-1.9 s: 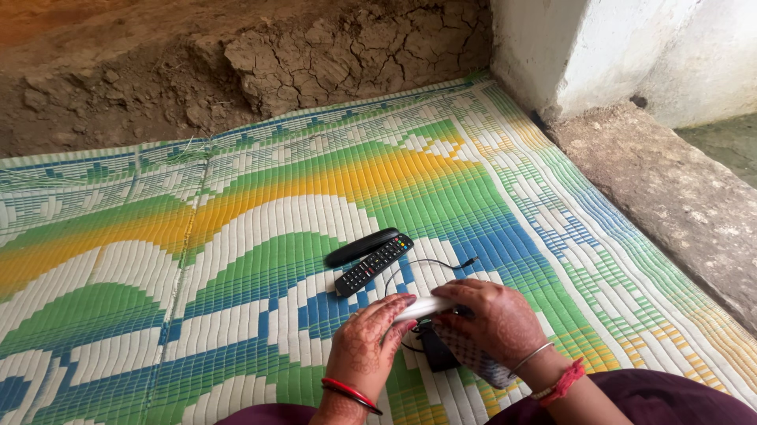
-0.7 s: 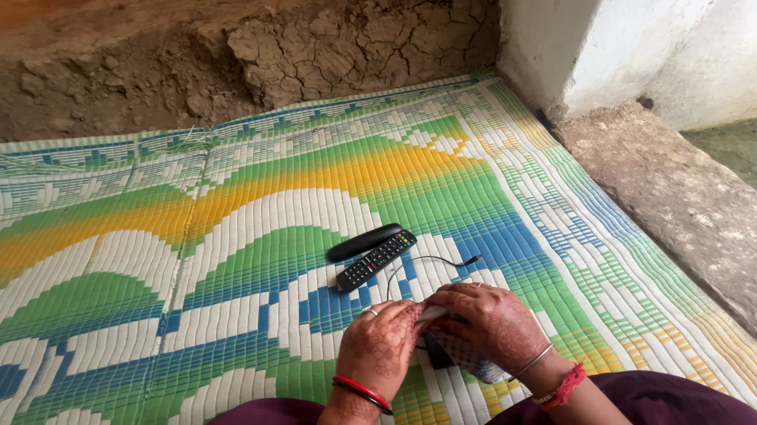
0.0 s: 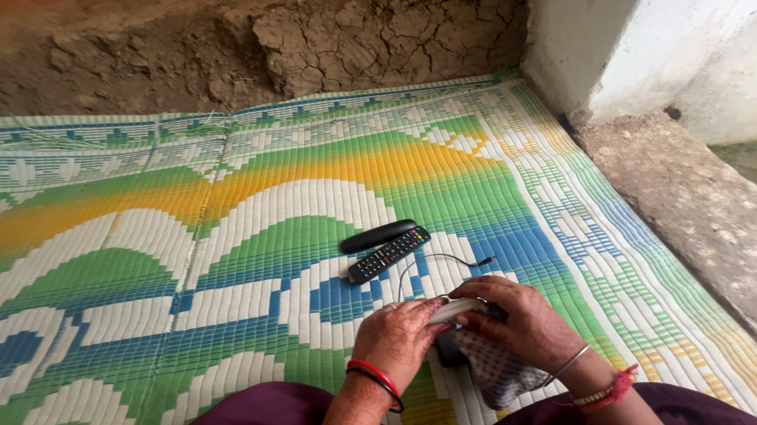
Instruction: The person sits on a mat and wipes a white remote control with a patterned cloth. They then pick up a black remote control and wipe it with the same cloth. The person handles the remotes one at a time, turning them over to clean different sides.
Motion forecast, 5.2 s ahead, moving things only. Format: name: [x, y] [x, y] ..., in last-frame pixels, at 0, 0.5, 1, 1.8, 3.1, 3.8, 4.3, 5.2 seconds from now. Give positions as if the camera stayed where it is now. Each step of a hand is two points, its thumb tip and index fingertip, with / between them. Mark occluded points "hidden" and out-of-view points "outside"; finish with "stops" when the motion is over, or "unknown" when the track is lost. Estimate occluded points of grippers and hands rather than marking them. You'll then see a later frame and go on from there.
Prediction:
white remote control: [452, 311] [452, 308] [448, 298] [447, 299] [439, 288] [423, 298] [420, 305] [442, 336]
patterned cloth: [492, 365] [476, 356] [494, 361] [482, 356] [482, 338] [462, 375] [461, 379] [491, 325]
left hand: [438, 328]/[439, 301] [437, 321]/[440, 303] [431, 316]/[432, 287] [441, 313]/[430, 287] [425, 295]/[416, 274] [412, 290]/[415, 274] [420, 289]/[416, 277] [424, 291]/[454, 297]
right hand: [463, 322]/[457, 294] [458, 319]/[456, 296] [467, 320]/[465, 282] [459, 318]/[453, 285] [460, 310]/[455, 278] [431, 324]/[434, 290] [427, 334]/[431, 298] [510, 272]/[513, 273]

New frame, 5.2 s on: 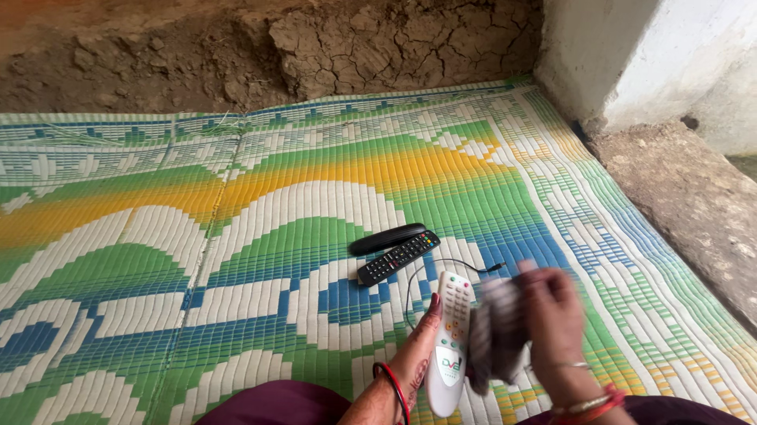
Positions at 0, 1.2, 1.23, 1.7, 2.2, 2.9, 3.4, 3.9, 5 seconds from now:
white remote control: [450, 342] [387, 315] [385, 315] [388, 311] [398, 321] [400, 337] [386, 325] [397, 335] [394, 333]
patterned cloth: [499, 333] [433, 379] [436, 376] [416, 374] [446, 347] [437, 361] [420, 367] [436, 366] [431, 374]
left hand: [432, 297]/[462, 304] [350, 283]/[401, 290] [352, 284]/[398, 290] [360, 287]/[386, 287] [379, 297]/[389, 289] [393, 301]/[421, 310] [372, 285]/[412, 300] [385, 283]/[420, 300] [387, 285]/[419, 305]
right hand: [519, 280]/[522, 281] [422, 356]/[409, 328] [427, 345]/[417, 318] [407, 386]/[393, 361] [441, 316]/[436, 295] [430, 321]/[423, 302] [403, 355]/[394, 335] [414, 330]/[409, 314] [414, 344]/[406, 326]

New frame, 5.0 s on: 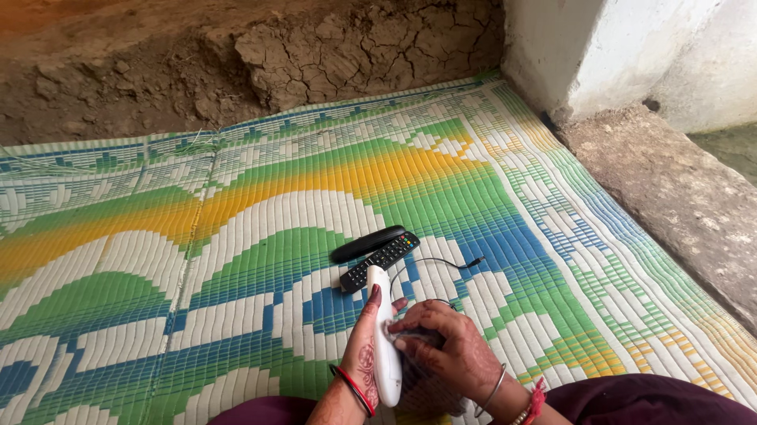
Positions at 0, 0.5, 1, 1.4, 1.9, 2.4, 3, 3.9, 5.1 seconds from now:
white remote control: [384, 336] [371, 333] [368, 323] [373, 319] [379, 326] [391, 330] [413, 339] [405, 345] [420, 352]
patterned cloth: [420, 375] [411, 379] [413, 395] [416, 391] [425, 378] [436, 370] [448, 368] [436, 373] [449, 369]
left hand: [373, 290]/[408, 306] [364, 292]/[406, 311] [343, 286]/[373, 286] [351, 285]/[382, 290] [358, 289]/[393, 297] [364, 288]/[411, 298] [407, 301]/[426, 310] [383, 289]/[414, 304] [410, 306]/[421, 310]
right hand: [402, 347]/[393, 330] [396, 354]/[388, 339] [403, 387]/[391, 375] [408, 360]/[397, 346] [407, 373]/[397, 359] [414, 332]/[410, 319] [429, 327]/[424, 312] [416, 333]/[407, 315] [431, 317]/[422, 295]

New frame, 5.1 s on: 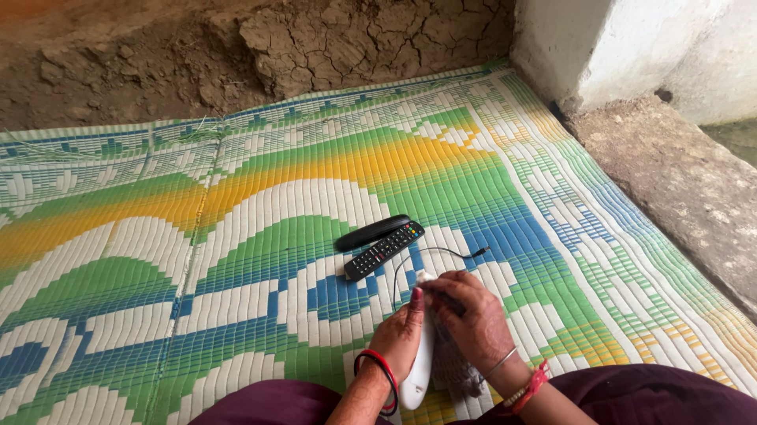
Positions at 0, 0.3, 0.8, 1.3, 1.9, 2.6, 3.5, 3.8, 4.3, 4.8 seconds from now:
white remote control: [423, 342] [419, 340] [424, 318] [424, 305] [420, 308] [412, 313] [400, 345] [383, 336] [386, 348] [366, 333]
patterned cloth: [453, 360] [441, 361] [460, 338] [460, 342] [454, 345] [445, 348] [445, 361] [438, 382] [437, 371] [430, 381]
left hand: [415, 296]/[425, 300] [403, 288]/[413, 306] [440, 315]/[428, 306] [428, 323]/[422, 289] [426, 323]/[419, 293] [419, 319]/[411, 295] [383, 285]/[412, 309] [359, 288]/[395, 305] [366, 286]/[396, 301] [331, 292]/[362, 298]
right hand: [436, 308]/[427, 285] [424, 324]/[414, 303] [457, 275]/[454, 263] [454, 279]/[449, 270] [447, 286]/[441, 277] [434, 302]/[428, 288] [415, 319]/[410, 304] [407, 373]/[393, 360] [403, 330]/[400, 318] [397, 352]/[389, 340]

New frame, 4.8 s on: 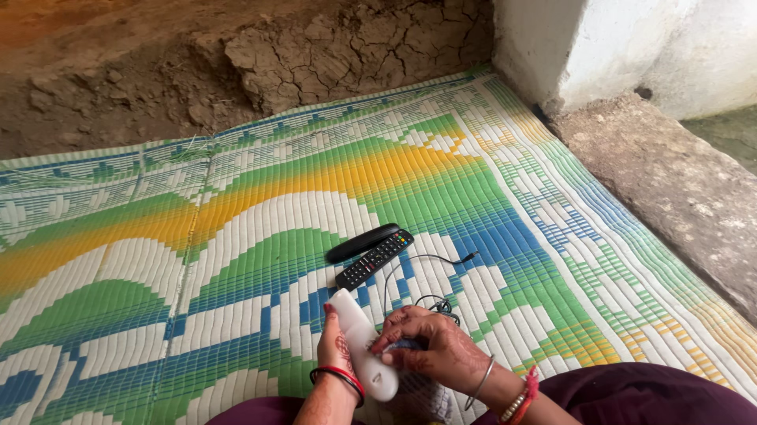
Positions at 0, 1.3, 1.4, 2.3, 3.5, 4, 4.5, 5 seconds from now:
white remote control: [361, 345] [383, 336] [391, 337] [380, 332] [379, 328] [393, 332] [392, 329] [404, 334]
patterned cloth: [421, 390] [416, 379] [421, 376] [417, 375] [423, 375] [423, 368] [428, 354] [426, 363]
left hand: [324, 306]/[355, 309] [362, 299]/[394, 312] [371, 299]/[403, 313] [360, 283]/[392, 283] [354, 281]/[389, 282] [373, 281]/[409, 281] [357, 280]/[405, 286] [380, 286]/[432, 297]
right hand: [387, 362]/[379, 351] [389, 344]/[399, 327] [394, 334]/[406, 318] [392, 354]/[385, 337] [401, 342]/[393, 331] [413, 333]/[403, 318] [424, 313]/[419, 296] [419, 331]/[408, 312]

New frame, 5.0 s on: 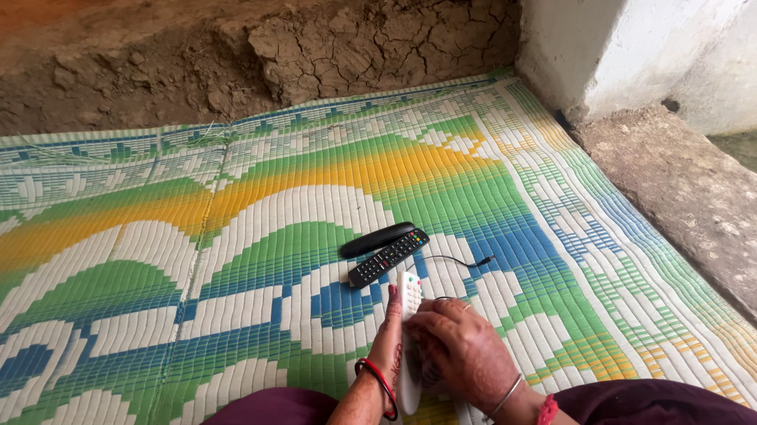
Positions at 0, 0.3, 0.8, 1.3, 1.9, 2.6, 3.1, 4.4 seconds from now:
white remote control: [409, 340] [413, 350] [416, 342] [420, 334] [425, 352] [420, 353] [429, 322] [411, 327]
patterned cloth: [433, 371] [454, 370] [439, 374] [453, 364] [457, 365] [470, 368] [469, 357] [432, 384]
left hand: [388, 290]/[439, 305] [399, 298]/[438, 306] [406, 300]/[426, 319] [430, 307]/[437, 320] [425, 308]/[440, 326] [419, 307]/[439, 330] [447, 337]/[433, 312] [417, 327]/[410, 318]
right hand: [427, 337]/[417, 318] [443, 309]/[438, 296] [431, 326]/[426, 310] [449, 302]/[451, 290] [452, 313]/[448, 298] [463, 304]/[466, 297] [458, 295]/[455, 286] [423, 343]/[419, 326]

